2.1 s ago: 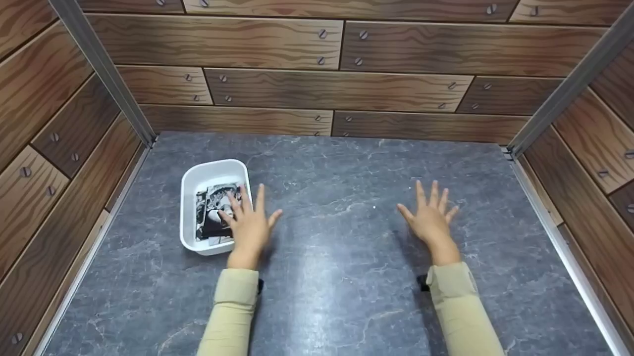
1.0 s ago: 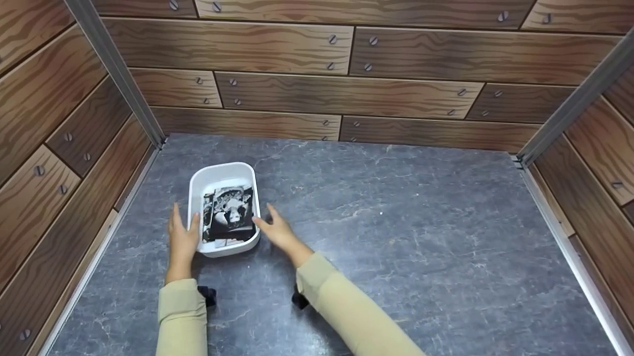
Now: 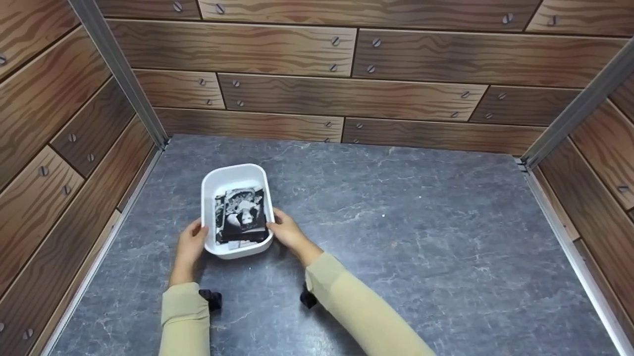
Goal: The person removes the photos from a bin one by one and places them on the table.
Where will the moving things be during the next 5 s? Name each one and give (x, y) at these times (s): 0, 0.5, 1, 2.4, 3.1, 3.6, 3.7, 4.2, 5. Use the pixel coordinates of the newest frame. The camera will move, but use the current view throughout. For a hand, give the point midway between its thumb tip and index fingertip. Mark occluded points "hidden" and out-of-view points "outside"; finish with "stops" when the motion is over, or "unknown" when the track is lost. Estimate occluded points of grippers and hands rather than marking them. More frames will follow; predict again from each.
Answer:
white plastic bin: (238, 211) (292, 211) (333, 222) stops
black-and-white portrait photo with round pattern: (244, 215) (294, 214) (333, 225) (323, 222) (324, 221) (324, 217) (326, 213) (377, 171) (388, 188)
left hand: (218, 226) (272, 224) (310, 230) stops
right hand: (280, 219) (333, 221) (375, 236) (344, 222) (344, 219) (346, 210) (349, 206) (399, 173) (403, 193)

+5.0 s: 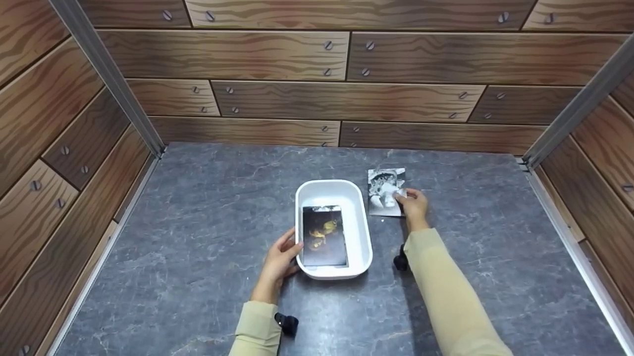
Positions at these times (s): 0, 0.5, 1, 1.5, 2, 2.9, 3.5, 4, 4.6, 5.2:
dark photo with golden figure: (324, 238) (324, 238) (324, 238) (324, 238) (324, 238) (324, 238) (321, 238) (324, 236) (321, 223) (370, 180)
right hand: (402, 196) (404, 198) (407, 196) (414, 174) (375, 191) (347, 230) (343, 232) (346, 231) (345, 223) (394, 188)

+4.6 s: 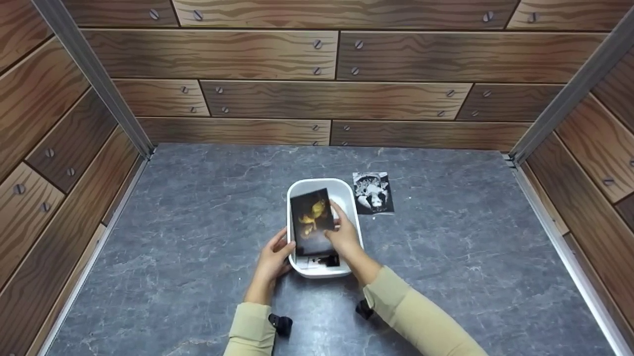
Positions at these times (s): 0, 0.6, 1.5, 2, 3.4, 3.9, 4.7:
dark photo with golden figure: (313, 222) (361, 178) (420, 192) (417, 192) stops
right hand: (337, 221) (385, 186) (440, 200) (439, 201) (375, 189) (340, 217) (333, 227)

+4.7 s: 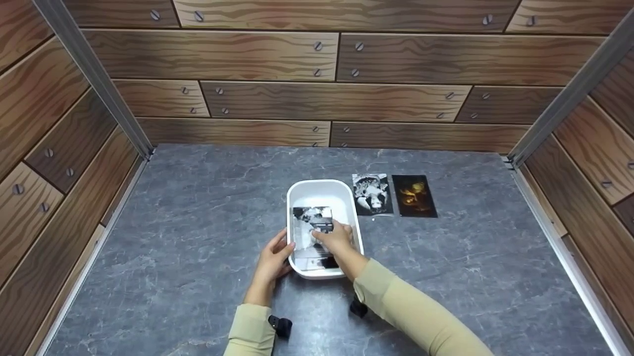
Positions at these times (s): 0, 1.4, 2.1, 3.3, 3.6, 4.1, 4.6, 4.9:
black-and-white group photo: (314, 232) (319, 210) (419, 167) (455, 201) stops
right hand: (333, 229) (344, 213) (440, 180) (483, 212) (484, 195) (429, 175) (352, 208) (338, 226)

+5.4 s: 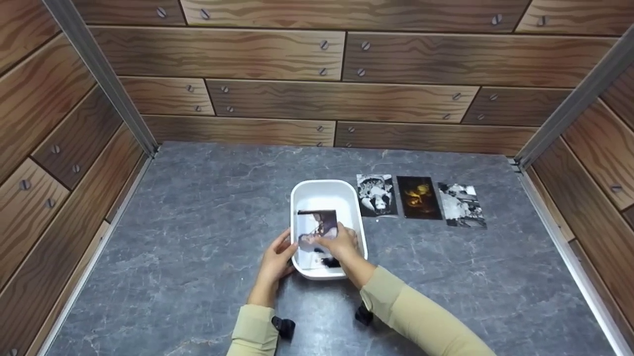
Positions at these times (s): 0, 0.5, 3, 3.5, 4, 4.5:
color photo of long-haired woman: (318, 238) (317, 240) hidden hidden (512, 241) (516, 241)

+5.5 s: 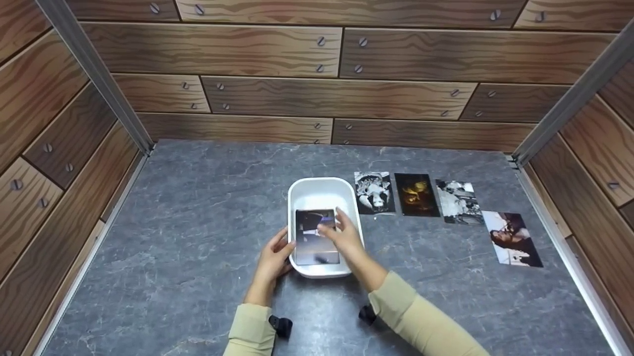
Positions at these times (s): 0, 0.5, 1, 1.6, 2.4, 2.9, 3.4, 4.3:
color photo of man in suit: (317, 237) (316, 237) (315, 238) (314, 236) (353, 216) (398, 242) (393, 256) (392, 257)
right hand: (338, 221) (331, 233) (331, 235) (336, 230) (380, 218) (424, 242) (418, 254) (421, 237)

